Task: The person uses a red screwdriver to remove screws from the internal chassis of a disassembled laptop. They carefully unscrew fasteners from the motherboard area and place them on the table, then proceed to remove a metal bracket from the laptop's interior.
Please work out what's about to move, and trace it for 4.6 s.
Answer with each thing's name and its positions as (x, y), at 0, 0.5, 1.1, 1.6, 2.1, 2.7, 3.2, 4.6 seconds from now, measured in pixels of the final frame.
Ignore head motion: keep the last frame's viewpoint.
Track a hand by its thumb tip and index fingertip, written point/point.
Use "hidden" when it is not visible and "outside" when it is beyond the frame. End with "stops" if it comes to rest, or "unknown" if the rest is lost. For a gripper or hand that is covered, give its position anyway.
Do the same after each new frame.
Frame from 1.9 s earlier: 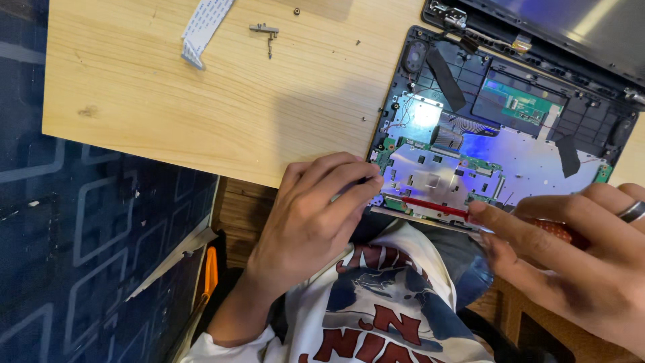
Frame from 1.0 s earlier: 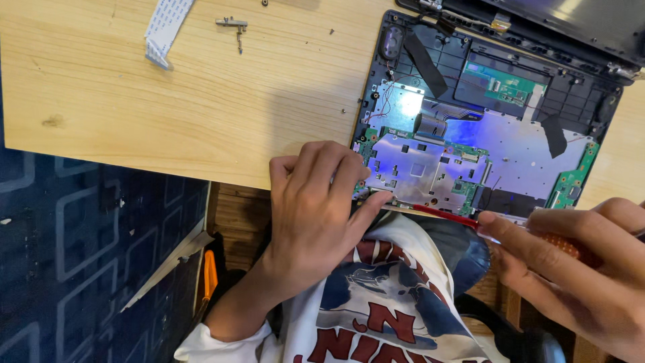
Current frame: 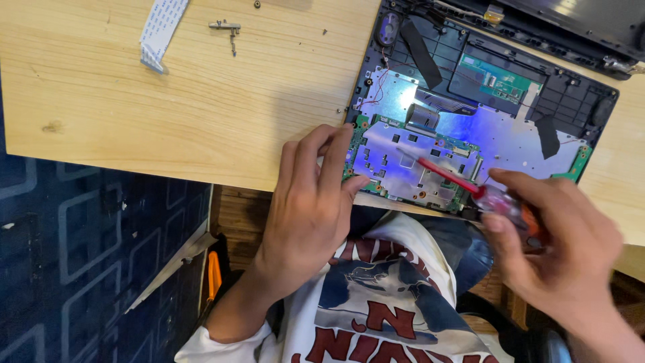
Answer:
red screwdriver: (484, 194) (459, 167) (457, 162) (445, 157) (441, 167) (440, 164) (437, 165) (426, 169)
open laptop chassis with motherboard: (476, 123) (479, 122) (491, 121) (501, 123) (502, 122) (499, 123) (493, 122) (483, 123)
left hand: (365, 173)/(353, 130) (375, 183)/(351, 133) (383, 189)/(356, 144) (363, 163)/(353, 149) (378, 176)/(358, 157) (390, 188)/(354, 165) (383, 213)/(391, 135) (368, 194)/(394, 131)
right hand: (485, 214)/(496, 178) (434, 194)/(473, 147) (423, 212)/(470, 144) (431, 218)/(466, 140) (428, 218)/(462, 142) (431, 203)/(462, 142) (419, 213)/(453, 139) (402, 211)/(449, 142)

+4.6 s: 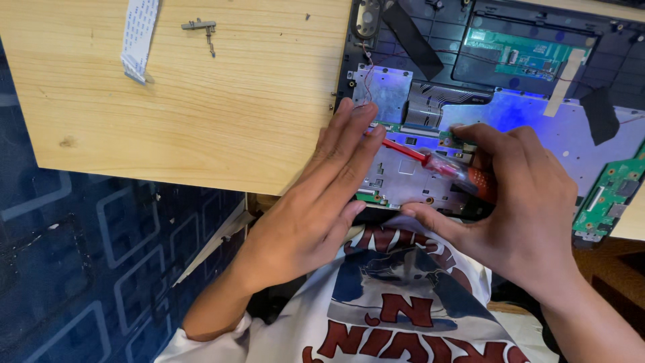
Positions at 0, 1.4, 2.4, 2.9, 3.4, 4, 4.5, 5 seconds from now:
red screwdriver: (431, 162) (438, 173) (520, 199) (513, 207) (532, 216) (538, 212) (525, 201) (521, 209)
open laptop chassis with motherboard: (494, 112) (515, 128) (509, 111) (507, 108) (507, 107) (503, 113) (497, 129) (504, 127)
left hand: (360, 196)/(378, 132) (349, 192)/(381, 137) (368, 182)/(333, 157) (366, 180)/(332, 158) (370, 185)/(333, 158) (363, 187)/(335, 163) (363, 194)/(334, 163) (361, 213)/(388, 124)
right hand: (404, 209)/(459, 131) (435, 192)/(461, 141) (447, 210)/(514, 190) (441, 206)/(512, 204) (454, 206)/(513, 218) (475, 205)/(515, 211) (464, 213)/(508, 207) (456, 221)/(511, 212)

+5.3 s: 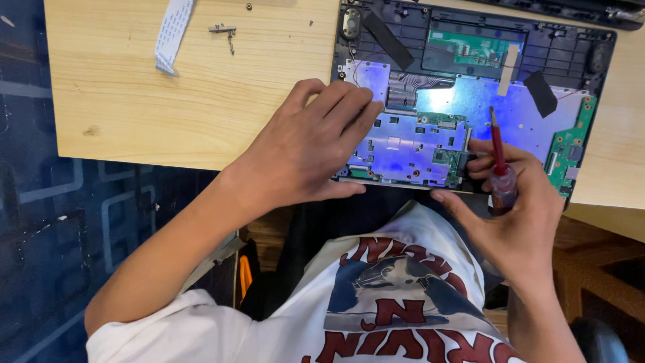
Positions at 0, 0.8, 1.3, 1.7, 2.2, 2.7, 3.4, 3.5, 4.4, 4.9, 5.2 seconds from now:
red screwdriver: (501, 169) (491, 192) (484, 175) (484, 165) (480, 160) (492, 150) (524, 151) (465, 164) (429, 130) outside outside
left hand: (361, 190)/(376, 103) (361, 193)/(371, 108) (366, 182)/(371, 110) (353, 165)/(374, 106) (360, 164)/(375, 106) (361, 163)/(379, 105) (361, 164)/(373, 110) (360, 165)/(374, 108) (354, 167)/(360, 124) (348, 166)/(356, 125) (347, 167)/(359, 121)
right hand: (436, 191)/(485, 166) (425, 188)/(475, 204) (416, 183)/(471, 179) (418, 179)/(473, 175) (419, 176)/(469, 173) (437, 172)/(476, 172) (456, 179)/(494, 175) (433, 193)/(465, 184) (421, 145)/(424, 138) (320, 20)/(327, 5) (290, 27)/(297, 11)

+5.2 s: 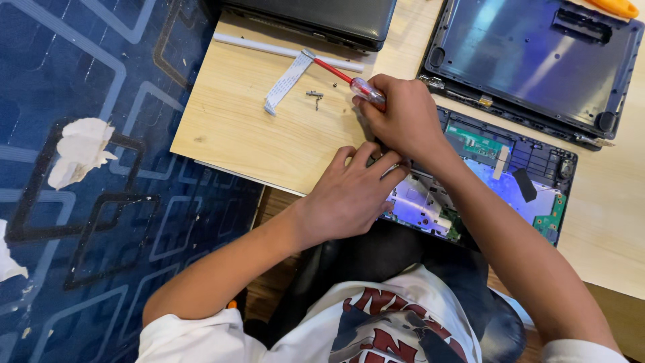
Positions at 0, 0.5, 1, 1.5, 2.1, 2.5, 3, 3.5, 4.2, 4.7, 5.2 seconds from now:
red screwdriver: (355, 84) (311, 104) (306, 98) (352, 90) (402, 216) (400, 215) (393, 220) (386, 248) (395, 245) (420, 227) (392, 247)
right hand: (363, 107)/(369, 98) (333, 108)/(319, 110) (315, 105)/(327, 96) (361, 110)/(360, 101) (411, 214)/(404, 202) (422, 217)/(400, 200) (410, 210)/(394, 205) (396, 232)/(386, 214) (417, 231)/(392, 215) (427, 234)/(401, 210) (403, 235)/(392, 214)

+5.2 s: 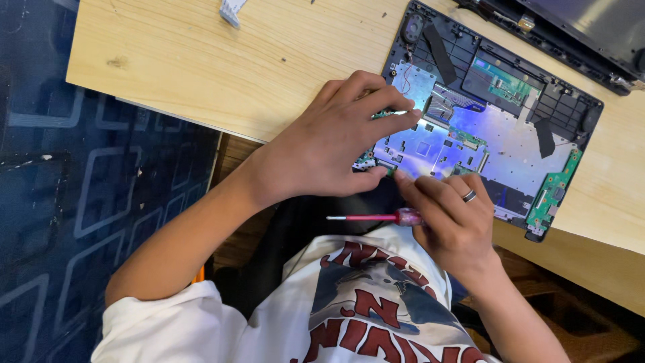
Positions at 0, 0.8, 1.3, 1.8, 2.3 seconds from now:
red screwdriver: (398, 217) (402, 224) (396, 220) (433, 203) (487, 197)
right hand: (413, 203)/(399, 176) (426, 201)/(400, 180) (413, 197)/(399, 176) (432, 189)/(411, 168) (503, 211)/(494, 183)

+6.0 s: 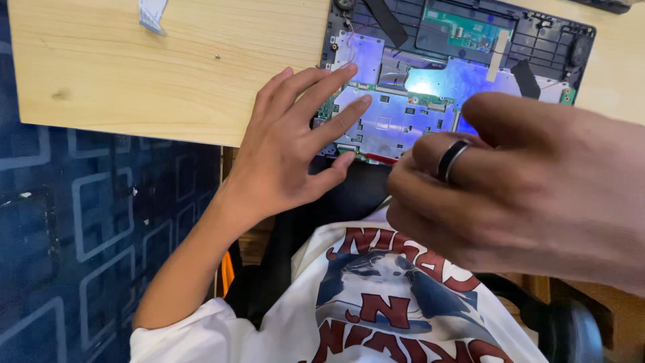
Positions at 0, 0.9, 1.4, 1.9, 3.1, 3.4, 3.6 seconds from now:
red screwdriver: hidden (411, 136) (421, 126) (432, 123) stops
left hand: (350, 151)/(368, 103) (348, 154)/(357, 156) (364, 154)/(355, 153) (353, 146)/(348, 150) (352, 152)/(346, 149) (354, 149)/(347, 146) (351, 147)/(347, 143)

